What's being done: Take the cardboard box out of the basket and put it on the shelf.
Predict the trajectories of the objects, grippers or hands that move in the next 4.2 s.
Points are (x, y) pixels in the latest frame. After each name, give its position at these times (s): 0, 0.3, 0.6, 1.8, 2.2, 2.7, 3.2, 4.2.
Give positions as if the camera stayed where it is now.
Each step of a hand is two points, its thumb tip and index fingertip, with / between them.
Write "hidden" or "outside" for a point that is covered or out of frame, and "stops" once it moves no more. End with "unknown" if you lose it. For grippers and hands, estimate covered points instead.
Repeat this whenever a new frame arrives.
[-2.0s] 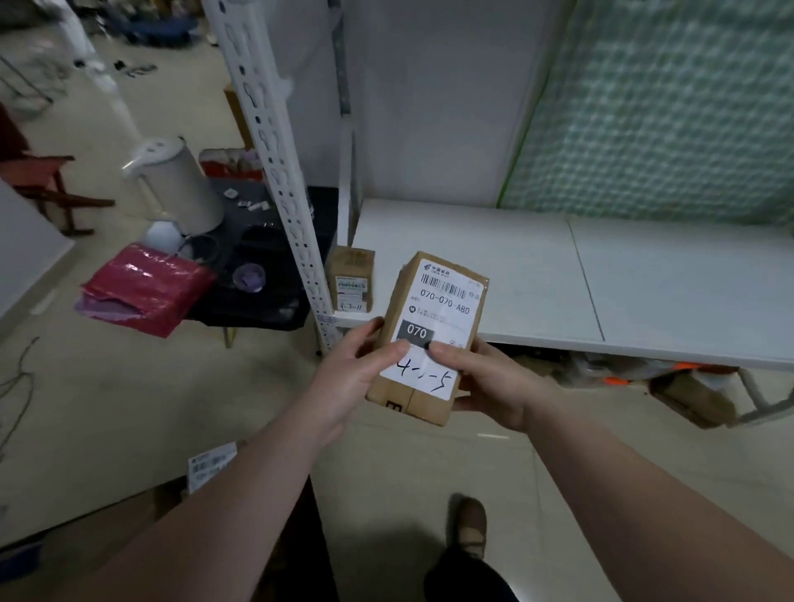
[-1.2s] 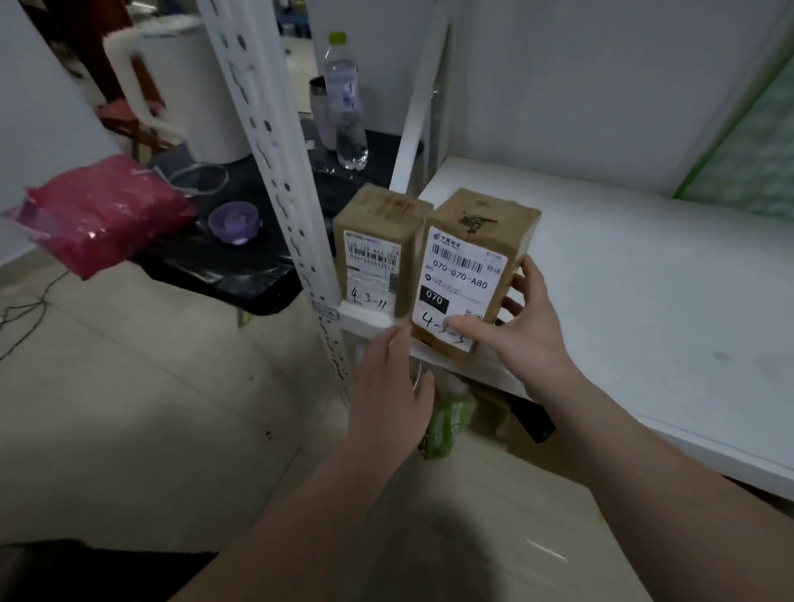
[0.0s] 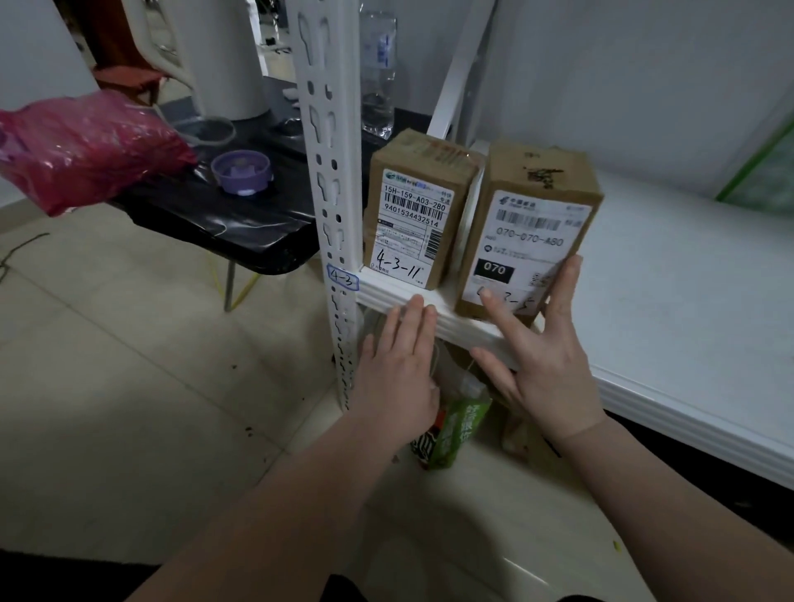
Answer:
small cardboard box marked 4-3-5: (527, 233) (509, 227) (508, 221) stops
right hand: (476, 337)/(487, 285) (458, 334)/(468, 282) (456, 329)/(472, 275) unknown

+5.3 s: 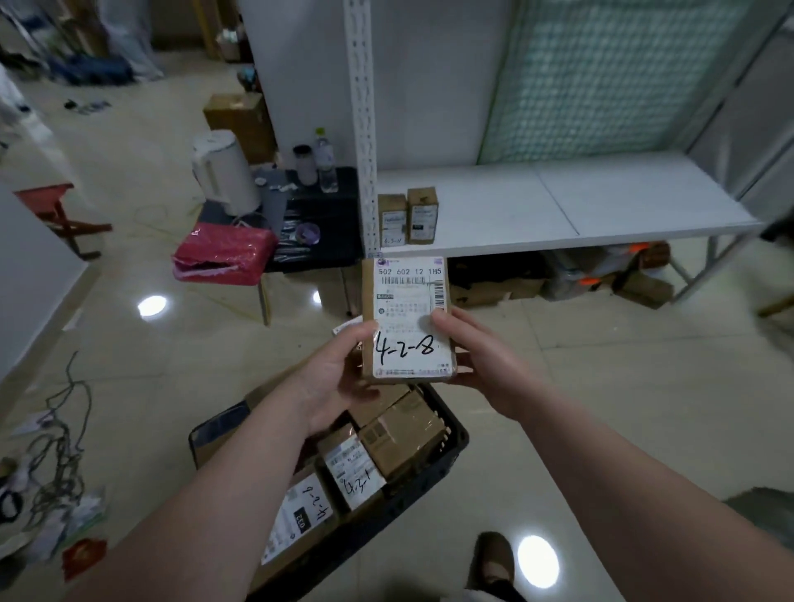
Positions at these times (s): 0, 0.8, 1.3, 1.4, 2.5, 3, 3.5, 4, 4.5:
small cardboard box marked 4-2-8: (408, 319) outside outside outside outside outside outside outside outside
left hand: (380, 325)/(397, 332) outside outside outside outside outside outside outside (544, 19)/(541, 12)
right hand: (425, 321)/(425, 310) outside outside outside outside outside outside outside (596, 8)/(591, 14)

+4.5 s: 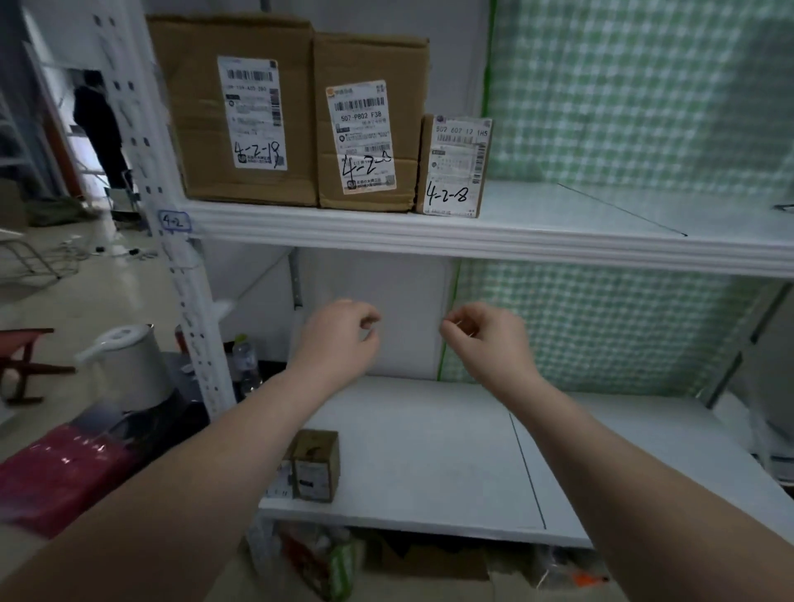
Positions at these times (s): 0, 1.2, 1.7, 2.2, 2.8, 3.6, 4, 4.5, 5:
right hand: (446, 323)/(442, 327) outside unknown

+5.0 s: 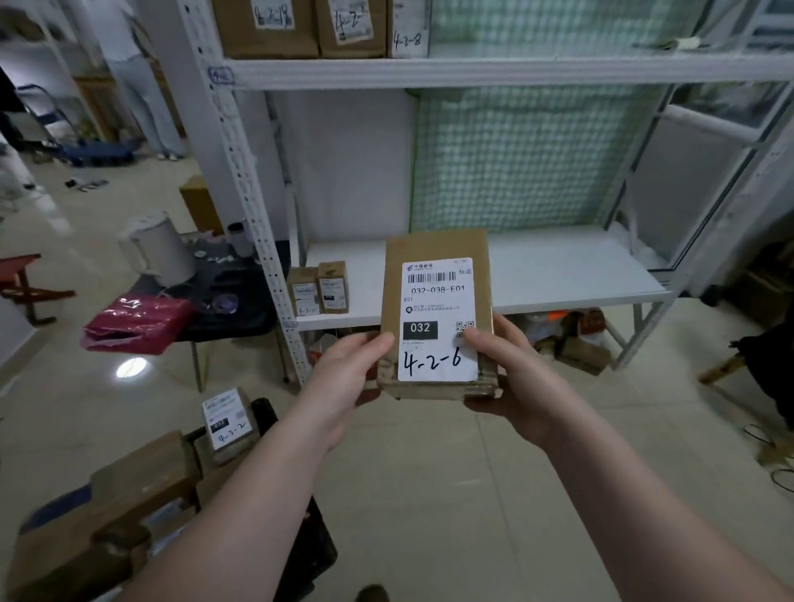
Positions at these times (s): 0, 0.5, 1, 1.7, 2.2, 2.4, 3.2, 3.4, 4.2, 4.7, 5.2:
flat cardboard box marked 4-2-6: (438, 313) (464, 114) (480, 22) (472, 4) (470, 1) (467, 1) (463, 3) (463, 2) outside outside hidden
left hand: (395, 335)/(402, 338) (425, 136)/(436, 131) (423, 68)/(424, 70) (435, 63)/(422, 62) (427, 72)/(420, 68) (428, 69)/(420, 69) (427, 73)/(421, 67) (427, 74)/(422, 65) (429, 87)/(425, 59) (406, 146)/(407, 149) (391, 308)/(392, 318)
right hand: (461, 336)/(466, 310) (482, 130)/(504, 122) (492, 35)/(518, 28) (481, 30)/outside (465, 41)/outside (461, 41)/outside (462, 39)/outside (460, 40)/outside (479, 48)/(476, 43) (436, 132)/(434, 137) (445, 277)/(449, 288)

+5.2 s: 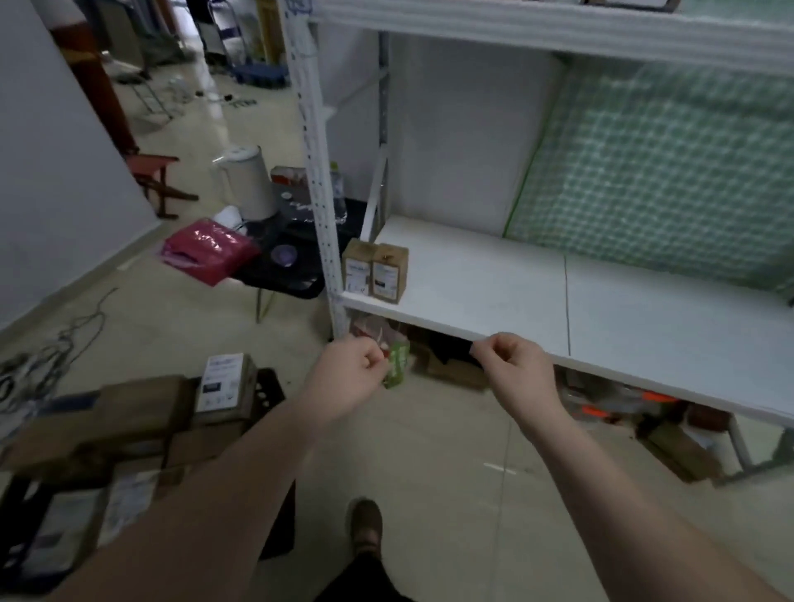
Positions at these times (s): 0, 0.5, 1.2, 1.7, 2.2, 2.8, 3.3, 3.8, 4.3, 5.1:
small cardboard box marked 4-3-2: (226, 387) (226, 387) (226, 387) (226, 387) (223, 383) (81, 372) (155, 396) (343, 444) (396, 378) (424, 286)
left hand: (385, 359)/(380, 374) (85, 529)/(100, 530) outside outside/(5, 447) (28, 463)/(41, 457) (20, 387)/(82, 390) (122, 417)/(158, 397) (301, 464)/(337, 428) (373, 386)/(389, 357) (405, 305)/(409, 290)
right hand: (475, 343)/(473, 362) (249, 490)/(245, 502) (67, 537)/(87, 522) (164, 407)/(213, 385) (193, 402)/(241, 380) (24, 406)/(133, 371) (99, 428)/(170, 386) (311, 469)/(363, 424) (377, 404)/(417, 368) (414, 301)/(437, 279)

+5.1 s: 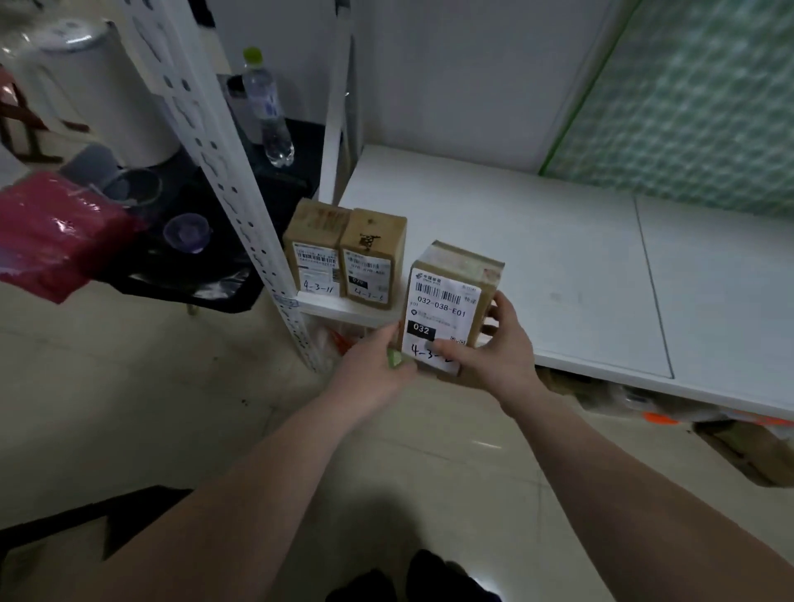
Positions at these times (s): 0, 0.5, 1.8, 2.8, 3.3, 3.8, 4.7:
small cardboard box marked 4-3-2: (449, 310) (431, 288) (426, 273) stops
left hand: (415, 356)/(420, 319) (396, 340)/(378, 303) (388, 354)/(379, 309) (370, 354)/(367, 367) (301, 465)/(291, 489) outside outside
right hand: (432, 345)/(474, 291) (418, 320)/(446, 279) (406, 347)/(410, 303) (417, 356)/(428, 366) (382, 448)/(401, 462) outside outside

